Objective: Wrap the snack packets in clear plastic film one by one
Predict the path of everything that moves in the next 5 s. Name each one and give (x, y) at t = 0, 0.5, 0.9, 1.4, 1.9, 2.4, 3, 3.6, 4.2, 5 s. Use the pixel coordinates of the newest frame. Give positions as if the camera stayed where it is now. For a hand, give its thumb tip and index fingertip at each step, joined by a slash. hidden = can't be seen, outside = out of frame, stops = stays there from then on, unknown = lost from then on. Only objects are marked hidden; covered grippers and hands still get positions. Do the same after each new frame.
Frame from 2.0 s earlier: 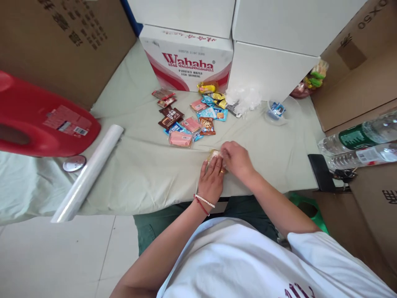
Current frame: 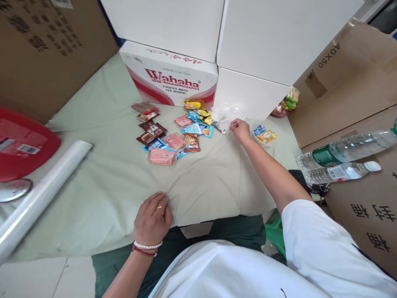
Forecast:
clear plastic film sheet: (228, 123) (221, 184) (216, 195) (209, 195) (208, 190) (197, 189) (201, 188) (197, 189) (200, 193) (199, 189)
left hand: (166, 204)/(172, 199) (194, 200)/(188, 183) (205, 202)/(202, 197) (193, 199)/(182, 199) (182, 199)/(177, 191) (184, 197)/(173, 196) (194, 200)/(187, 198) (181, 186)/(183, 195) (173, 186)/(170, 190) (158, 186)/(162, 191)
right hand: (230, 127)/(230, 125) (228, 191)/(220, 192) (231, 197)/(227, 197) (238, 193)/(238, 196) (245, 186)/(242, 188) (217, 186)/(211, 179) (199, 217)/(193, 209) (205, 193)/(206, 183) (210, 176)/(212, 166) (218, 169)/(221, 158)

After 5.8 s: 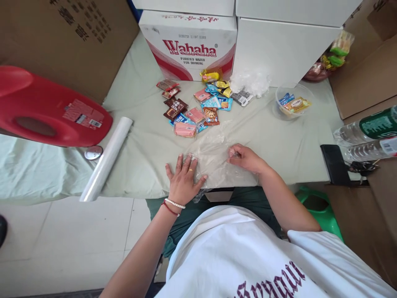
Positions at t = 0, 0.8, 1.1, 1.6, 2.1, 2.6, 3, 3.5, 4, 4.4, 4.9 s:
pink snack packets: (189, 125) (189, 125) (189, 125) (189, 125) (189, 125) (189, 125) (189, 125) (179, 126) (191, 104) (217, 152) (215, 153)
clear plastic film sheet: (217, 160) (227, 165) (228, 163) (226, 162) (226, 151) (228, 155) (220, 159) stops
left hand: (205, 175)/(199, 159) (203, 175)/(194, 156) (202, 174)/(193, 154) (205, 177)/(195, 154) (194, 173)/(192, 152) (204, 162)/(203, 149) (208, 167)/(202, 149) (207, 166)/(201, 149) (208, 168)/(202, 149) (209, 169)/(200, 149) (206, 166)/(199, 148)
right hand: (227, 161)/(231, 159) (253, 157)/(257, 150) (257, 156)/(256, 151) (207, 137)/(202, 125) (207, 184)/(199, 178) (207, 190)/(199, 187) (193, 114)/(200, 109) (179, 130)/(184, 120) (190, 114)/(193, 104) (221, 159)/(214, 148) (221, 159)/(216, 149)

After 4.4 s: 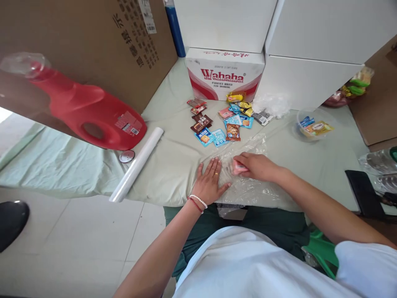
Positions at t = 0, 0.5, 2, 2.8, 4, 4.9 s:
clear plastic film sheet: (243, 176) (243, 176) (243, 163) (244, 163) (241, 168) (243, 167)
left hand: (230, 182)/(222, 161) (227, 179)/(222, 160) (215, 179)/(217, 181) (216, 174)/(213, 170) (229, 180)/(228, 177) (226, 175)/(226, 165)
right hand: (243, 173)/(236, 162) (242, 174)/(238, 163) (272, 174)/(265, 175) (241, 163)/(237, 164) stops

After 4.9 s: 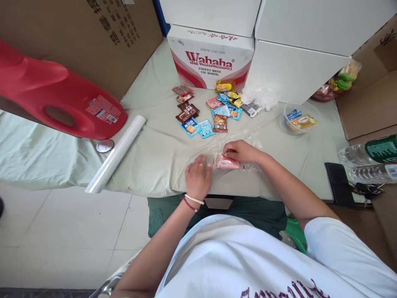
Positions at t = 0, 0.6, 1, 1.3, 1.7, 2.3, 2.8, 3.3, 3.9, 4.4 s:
clear plastic film sheet: (228, 160) (235, 160) (235, 162) (228, 159) (228, 162) (225, 165) (236, 163) (243, 165) stops
left hand: (210, 167)/(210, 157) (224, 171)/(230, 161) (224, 173)/(232, 163) (220, 174)/(230, 167) (208, 153)/(203, 139) (192, 153)/(192, 154) (228, 163)/(229, 161) (229, 170)/(232, 160) (229, 171)/(231, 160) (230, 172)/(235, 161)
right hand: (226, 155)/(225, 157) (229, 145)/(227, 146) (228, 142)/(228, 141) (228, 167)/(222, 162) (232, 170)/(221, 166) (232, 170)/(220, 169) (231, 173)/(223, 171) (271, 170)/(263, 168) (252, 158)/(248, 164) (249, 160)/(247, 160)

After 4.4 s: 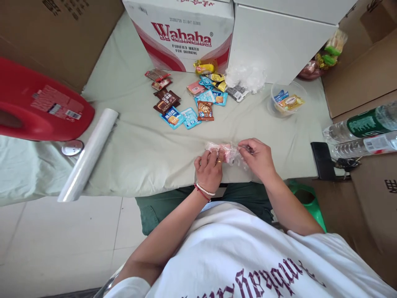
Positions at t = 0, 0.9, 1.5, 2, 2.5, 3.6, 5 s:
pink snack packets: (221, 153) (211, 148) (216, 153) (247, 144) (280, 96) (283, 96) (283, 96)
clear plastic film sheet: (228, 155) (212, 147) (216, 152) (248, 142) (280, 96) (283, 96) (283, 96)
clear plastic film sheet: hidden hidden hidden hidden hidden (237, 68) (234, 165)
left hand: (219, 161)/(224, 150) (192, 165)/(195, 167) (206, 162)/(198, 146) (216, 160)/(213, 154) (191, 166)/(194, 163) (186, 169)/(193, 165) (224, 154)/(220, 158)
right hand: (237, 148)/(235, 147) (198, 159)/(202, 143) (223, 143)/(218, 138) (257, 138)/(252, 131) (279, 83)/(282, 84) (246, 61)/(242, 59) (246, 154)/(239, 146)

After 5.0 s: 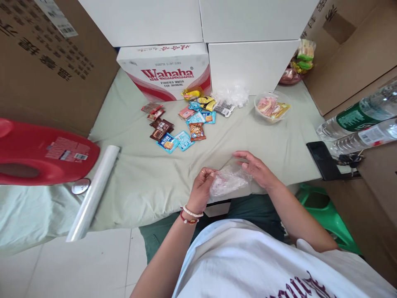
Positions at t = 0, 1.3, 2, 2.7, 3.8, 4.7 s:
clear plastic film sheet: (228, 180) (218, 175) (215, 174) (213, 171) (213, 170) (221, 166)
left hand: (217, 172)/(214, 175) (187, 172)/(190, 163) (203, 175)/(197, 170) (211, 176)/(195, 162) (203, 169)/(198, 162) (203, 173)/(191, 160)
right hand: (237, 169)/(231, 161) (237, 170)/(239, 172) (228, 164)/(229, 166) (227, 164)/(229, 167) (229, 155)/(229, 156) (258, 156)/(256, 153)

